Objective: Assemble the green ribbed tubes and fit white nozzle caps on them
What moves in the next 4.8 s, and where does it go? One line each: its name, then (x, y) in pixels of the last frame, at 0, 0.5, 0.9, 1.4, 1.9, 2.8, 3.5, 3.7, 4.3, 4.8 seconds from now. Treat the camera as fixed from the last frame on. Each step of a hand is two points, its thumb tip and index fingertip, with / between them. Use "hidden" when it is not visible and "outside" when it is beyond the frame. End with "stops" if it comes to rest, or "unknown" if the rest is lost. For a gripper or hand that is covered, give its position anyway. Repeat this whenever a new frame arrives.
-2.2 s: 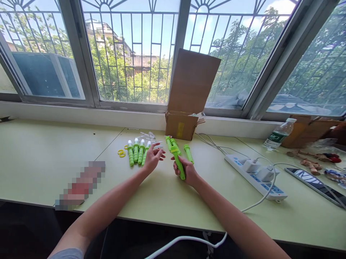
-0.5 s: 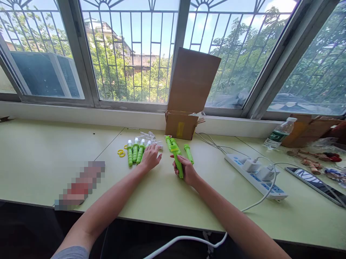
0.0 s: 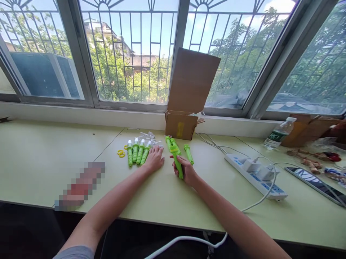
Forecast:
left hand: (164, 159)/(164, 150) (166, 159)/(166, 149) (166, 158)/(165, 148) (163, 157)/(165, 152) (166, 156)/(166, 150) (161, 155)/(166, 152) (162, 157)/(168, 153) (163, 159)/(170, 149) (166, 155)/(167, 144) (165, 147)/(161, 145)
right hand: (177, 157)/(172, 157) (172, 163)/(172, 159) (175, 160)/(175, 156) stops

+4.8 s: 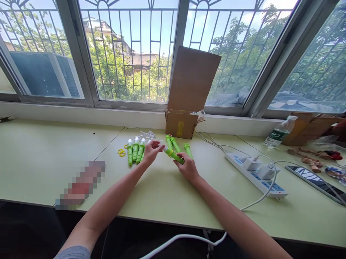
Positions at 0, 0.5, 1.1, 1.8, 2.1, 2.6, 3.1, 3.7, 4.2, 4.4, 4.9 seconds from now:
white nozzle cap: hidden hidden hidden hidden hidden hidden hidden hidden (161, 147) (162, 145) (153, 143)
left hand: (165, 146)/(161, 144) (165, 148)/(161, 147) (166, 150)/(163, 146) (166, 150)/(163, 146) (166, 148)/(163, 142) (161, 151)/(164, 147) (164, 156)/(163, 145) (162, 154)/(164, 146) (162, 155)/(164, 149) (163, 149)/(164, 145) (152, 138)/(153, 142)
right hand: (175, 161)/(176, 156) (176, 161)/(175, 157) (175, 162)/(174, 158) (174, 162)/(176, 167) (173, 162)/(173, 161) (174, 161)/(178, 161) (174, 160)/(178, 162) (175, 161)/(178, 162) (175, 161)/(177, 162) (175, 160)/(177, 161) (174, 161)/(175, 159)

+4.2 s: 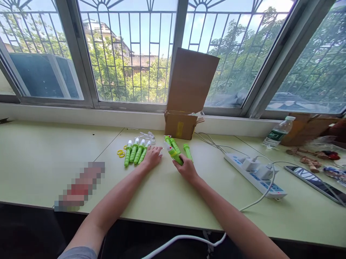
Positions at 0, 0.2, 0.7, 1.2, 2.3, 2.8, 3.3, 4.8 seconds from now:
clear plastic collar: (170, 149) (169, 148) (168, 150) (164, 156) (158, 151) stops
white nozzle cap: (161, 147) (161, 145) (152, 143) (160, 154) (155, 150) stops
left hand: (162, 156)/(164, 150) (163, 150)/(164, 145) (152, 139)/(153, 143) (166, 150)/(164, 152) (158, 144)/(157, 148) (158, 144)/(157, 147) (158, 143)/(157, 147) (157, 143)/(155, 151)
right hand: (174, 161)/(177, 162) (174, 161)/(177, 162) (174, 161)/(175, 160) (172, 165)/(170, 158) (177, 156)/(178, 152) (182, 153)/(181, 150) (180, 154)/(180, 154) (177, 156)/(179, 161)

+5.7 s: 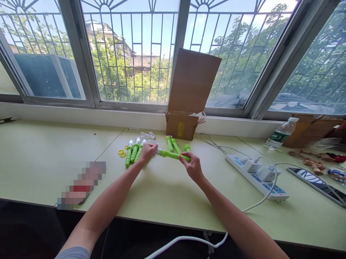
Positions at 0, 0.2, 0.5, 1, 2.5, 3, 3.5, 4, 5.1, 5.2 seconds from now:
green ribbed tube: (173, 155) (173, 155) (174, 158) (172, 156) (170, 155) (172, 160) (172, 163) (175, 157) (173, 163) (173, 162)
white nozzle cap: (157, 151) (158, 151) (160, 153) (157, 155) (156, 153) (158, 153) (160, 154) (162, 154) (162, 157) (162, 157)
left hand: (158, 145)/(154, 153) (158, 145)/(152, 153) (159, 146)/(153, 154) (162, 146)/(156, 157) (157, 141)/(157, 152) (162, 147)/(158, 157) (162, 152)/(157, 156) (161, 144)/(160, 155) (163, 151)/(158, 158) (163, 151)/(158, 157)

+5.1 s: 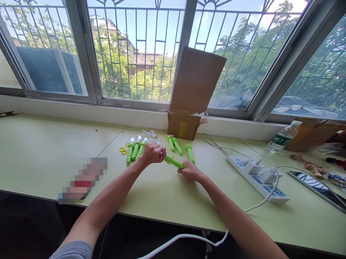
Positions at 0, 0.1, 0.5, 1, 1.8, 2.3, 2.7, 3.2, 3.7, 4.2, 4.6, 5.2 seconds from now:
left hand: (164, 150)/(159, 156) (165, 150)/(160, 156) (167, 146)/(162, 160) (164, 146)/(160, 156) (164, 150)/(159, 156) (163, 148)/(159, 152) (163, 146)/(161, 148) (168, 156)/(171, 147) (168, 158)/(170, 156) (163, 157)/(168, 157) (159, 155)/(166, 152) (158, 155)/(163, 150)
right hand: (180, 171)/(182, 174) (181, 167)/(182, 172) (187, 155)/(189, 159) (186, 160)/(188, 164) (181, 169)/(183, 173) (177, 167)/(179, 169) (177, 163)/(175, 157) (178, 161)/(177, 155) (174, 164)/(171, 157) (171, 170)/(168, 160) (174, 167)/(171, 158) (182, 168)/(180, 162)

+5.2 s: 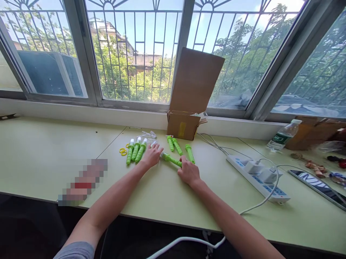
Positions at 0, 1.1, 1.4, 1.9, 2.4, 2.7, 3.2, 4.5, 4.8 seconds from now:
green ribbed tube: (172, 160) (169, 158) (170, 156) (175, 154) (174, 156) (174, 157) (170, 156) (153, 148) (154, 148)
white nozzle cap: (162, 155) hidden hidden (167, 146) (166, 149) (166, 151) (165, 147) (154, 142) (154, 142)
left hand: (158, 156)/(163, 150) (156, 152)/(158, 152) (157, 150)/(161, 145) (158, 155)/(161, 152) (151, 153)/(153, 150) (165, 154)/(167, 149) (173, 164)/(173, 156) (165, 158)/(160, 156) (164, 156)/(161, 155)
right hand: (182, 169)/(180, 162) (172, 163)/(174, 168) (173, 161)/(175, 160) (180, 161)/(181, 155) (179, 162)/(179, 154) (178, 163)/(178, 154) (175, 165)/(174, 154) (173, 162)/(173, 153) (174, 162)/(173, 154)

